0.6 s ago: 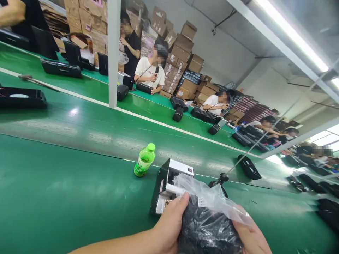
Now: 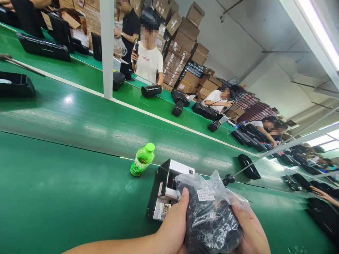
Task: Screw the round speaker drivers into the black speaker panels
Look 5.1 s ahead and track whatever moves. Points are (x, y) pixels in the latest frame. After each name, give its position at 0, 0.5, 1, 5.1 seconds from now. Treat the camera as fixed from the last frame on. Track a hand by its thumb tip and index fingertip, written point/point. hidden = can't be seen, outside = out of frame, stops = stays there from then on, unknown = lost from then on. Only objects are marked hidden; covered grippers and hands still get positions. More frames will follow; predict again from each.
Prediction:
clear plastic bag of black screws: (209, 215) (209, 217) (208, 215) outside
right hand: (232, 199)/(222, 194) (229, 200)/(223, 197) (230, 201)/(224, 201) outside/(64, 238)

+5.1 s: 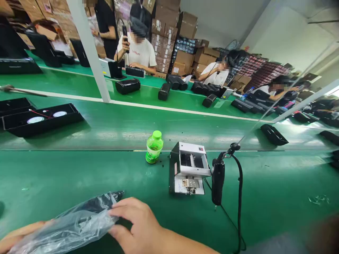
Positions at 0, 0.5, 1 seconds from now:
clear plastic bag of black screws: (71, 227) (58, 212) (58, 212)
right hand: (110, 228)/(110, 213) (143, 219)/(143, 219) (145, 223)/(153, 226)

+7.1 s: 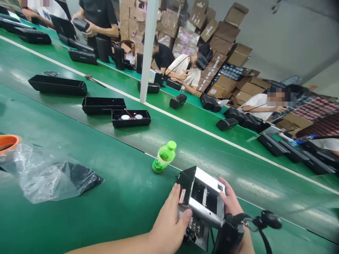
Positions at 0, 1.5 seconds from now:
left hand: (189, 209)/(178, 186) (202, 184)/(202, 192)

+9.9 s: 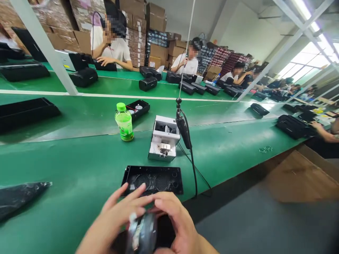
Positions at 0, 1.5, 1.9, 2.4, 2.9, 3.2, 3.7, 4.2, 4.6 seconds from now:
black electric screwdriver: (183, 131) (183, 131) (183, 131) (183, 131) (185, 130) (210, 127) (170, 120) (183, 130) (179, 137)
black speaker panel: (152, 181) (146, 185) (147, 185) (146, 187) (149, 181) (147, 187) (149, 187) (146, 186) (145, 188)
round silver speaker driver with red wire: (142, 233) (161, 181) (161, 181) (160, 176) (155, 177) (157, 181) stops
left hand: (135, 222)/(138, 201) (138, 198)/(132, 168) (138, 198)/(131, 168) (136, 198)/(130, 169) (139, 185)/(142, 169) (151, 190)/(155, 178) (156, 191)/(156, 179) (153, 190)/(156, 178) (151, 190)/(157, 177)
right hand: outside/(157, 206) (162, 195)/(160, 178) (164, 191)/(160, 177) (163, 189)/(162, 175) (181, 135)/(186, 126) (226, 126)/(204, 121) (181, 128)/(163, 123) (205, 124)/(188, 118) (196, 143)/(175, 135)

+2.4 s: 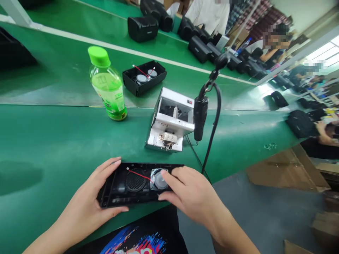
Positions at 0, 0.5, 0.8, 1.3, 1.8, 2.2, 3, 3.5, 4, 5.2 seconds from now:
black electric screwdriver: (200, 118) (203, 118) (284, 133) (236, 117) (273, 159) (233, 160) (212, 152) (207, 163) (204, 170) (237, 208)
round silver speaker driver with red wire: (160, 179) (153, 180) (154, 178) stops
left hand: (126, 198)/(119, 162) (130, 188)/(136, 169) (146, 186)/(153, 173) (153, 189)/(154, 175) (148, 186)/(153, 172) (147, 185)/(154, 172) (147, 185)/(154, 172) (147, 184)/(155, 172) (147, 185)/(153, 171) (151, 185)/(151, 173)
right hand: (162, 195)/(163, 176) (196, 123)/(203, 110) (322, 139)/(258, 114) (250, 140)/(186, 110) unknown

